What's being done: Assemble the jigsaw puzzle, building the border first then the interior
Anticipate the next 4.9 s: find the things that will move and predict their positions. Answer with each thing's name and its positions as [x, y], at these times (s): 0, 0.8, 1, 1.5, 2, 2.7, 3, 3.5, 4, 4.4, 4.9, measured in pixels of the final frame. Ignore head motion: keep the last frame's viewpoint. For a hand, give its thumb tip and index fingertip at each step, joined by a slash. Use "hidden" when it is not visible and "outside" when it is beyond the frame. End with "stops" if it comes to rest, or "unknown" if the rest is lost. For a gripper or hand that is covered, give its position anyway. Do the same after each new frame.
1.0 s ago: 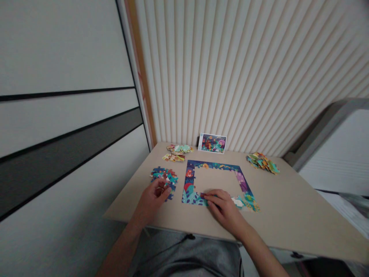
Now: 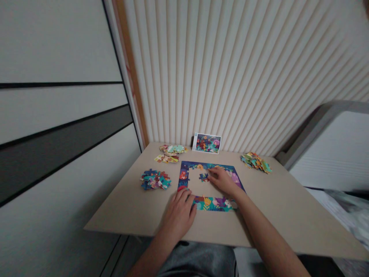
blue and brown puzzle piece: [204, 177] [207, 170] [206, 170] [204, 172] [201, 174] [201, 176] [201, 176] [202, 178] [176, 202] [165, 212] [167, 211]
left hand: [195, 205]/[197, 198] [195, 205]/[197, 198] [195, 205]/[198, 198] [195, 206]/[197, 198] [195, 205]/[197, 198] [195, 206]/[197, 198] [195, 205]/[197, 198] [191, 201]/[193, 195] [161, 196]/[165, 190] [154, 200]/[156, 201] [154, 201]/[158, 198]
right hand: [208, 176]/[206, 170] [210, 174]/[210, 169] [209, 175]/[208, 170] [208, 175]/[206, 172] [205, 177]/[203, 173] [205, 178]/[204, 174] [205, 180]/[203, 174] [205, 181]/[204, 176] [181, 210]/[178, 200] [168, 217]/[167, 208] [162, 189]/[168, 181]

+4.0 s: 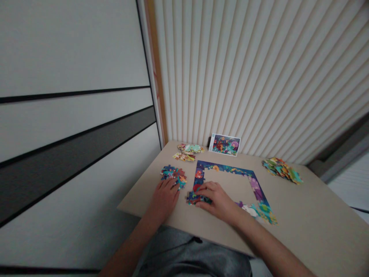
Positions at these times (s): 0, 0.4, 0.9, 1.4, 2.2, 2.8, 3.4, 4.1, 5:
blue and brown puzzle piece: [192, 199] [181, 206] [183, 206] [183, 206] [182, 210] [208, 171] stops
orange and teal puzzle piece: [182, 180] [182, 180] [182, 179] [187, 179] [179, 190] stops
left hand: [178, 191]/[182, 186] [172, 194]/[173, 195] [172, 194]/[175, 192] [172, 194]/[175, 190] [170, 193]/[174, 190] [171, 193]/[174, 190] [170, 193]/[173, 190] [170, 193]/[173, 190] [178, 178]/[180, 170]
right hand: [197, 206]/[194, 197] [184, 212]/[183, 203] [179, 184]/[184, 178] [190, 180]/[186, 178] [183, 224]/[181, 208] [209, 174]/[207, 171] [209, 173]/[206, 171] [208, 173]/[204, 172] [227, 171]/[223, 171]

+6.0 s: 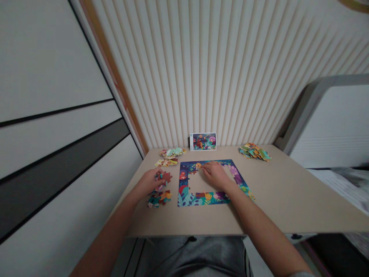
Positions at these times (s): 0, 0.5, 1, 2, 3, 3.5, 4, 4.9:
brown puzzle piece: [166, 177] [183, 174] [193, 176] stops
brown puzzle piece: hidden hidden [169, 176] [169, 176] [170, 176] [182, 179] [191, 180] [199, 178]
left hand: [166, 180]/[164, 176] [183, 178]/[183, 174] [169, 170]/[170, 170] [189, 186]/[193, 182] [174, 179]/[172, 171] [180, 174]/[184, 171] [181, 176]/[185, 173] [184, 183]/[186, 182]
right hand: [202, 169]/[201, 169] [189, 175]/[187, 172] [198, 177]/[196, 178] [198, 179]/[194, 180] [201, 172]/[199, 174] [191, 176]/[189, 177] [197, 180]/[195, 178] [203, 172]/[198, 174]

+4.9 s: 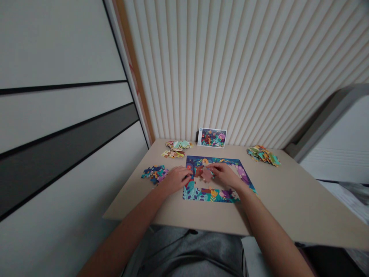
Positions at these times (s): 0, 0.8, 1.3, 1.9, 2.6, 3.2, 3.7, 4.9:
brown puzzle piece: [206, 174] [204, 180] [201, 181] [199, 182] [204, 182] [203, 181] [200, 180] [199, 180]
left hand: [190, 177]/[193, 176] [193, 182]/[197, 178] [193, 183]/[198, 174] [189, 177]/[193, 176] [190, 178]/[194, 177] [190, 179]/[194, 178] [193, 181]/[194, 180] [192, 190]/[196, 189]
right hand: [211, 169]/[205, 170] [204, 172]/[199, 169] [203, 172]/[199, 170] [203, 184]/[203, 179] [212, 183]/[202, 178] [209, 181]/[203, 176] [203, 175]/[198, 175] [204, 187]/[203, 183]

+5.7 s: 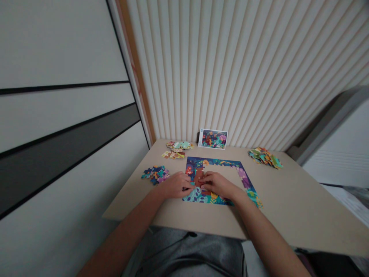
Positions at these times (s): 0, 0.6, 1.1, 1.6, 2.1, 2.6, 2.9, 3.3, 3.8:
orange and teal puzzle piece: hidden hidden hidden [171, 188] [171, 188] [174, 181] [202, 170] [206, 165] [213, 165]
left hand: [192, 191]/[193, 193] [193, 193]/[196, 192] [194, 193]/[200, 188] [162, 194]/[164, 185] [168, 195]/[169, 186] [171, 181]/[172, 181] [199, 173]/[198, 174] [201, 174]/[206, 163] [197, 173]/[200, 171]
right hand: [202, 189]/[199, 186] [206, 185]/[204, 185] [208, 182]/[210, 185] [211, 174]/[212, 178] [210, 175]/[211, 179] [209, 171]/[209, 176] [205, 170]/[202, 179] [209, 167]/[205, 166] [217, 165]/[213, 161]

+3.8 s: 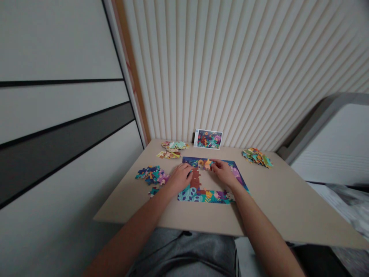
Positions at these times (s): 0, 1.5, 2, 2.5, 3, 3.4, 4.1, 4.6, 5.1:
orange and teal puzzle piece: [208, 165] [205, 185] stops
blue puzzle piece with orange patch: hidden hidden hidden hidden hidden [150, 175] [176, 169] [209, 159] [203, 173]
left hand: [192, 172]/[195, 170] [202, 188]/[202, 187] [199, 191]/[202, 190] [156, 195]/[160, 188] [150, 185]/[152, 176] [152, 181]/[153, 173] [178, 175]/[176, 166] [198, 171]/[202, 167] [199, 181]/[202, 180]
right hand: [212, 165]/[208, 161] [208, 184]/[209, 182] [208, 175]/[210, 178] [209, 171]/[210, 175] [208, 172]/[210, 176] [209, 172]/[210, 175] [201, 171]/[199, 178] [212, 160]/[209, 162] [209, 171]/[206, 173]

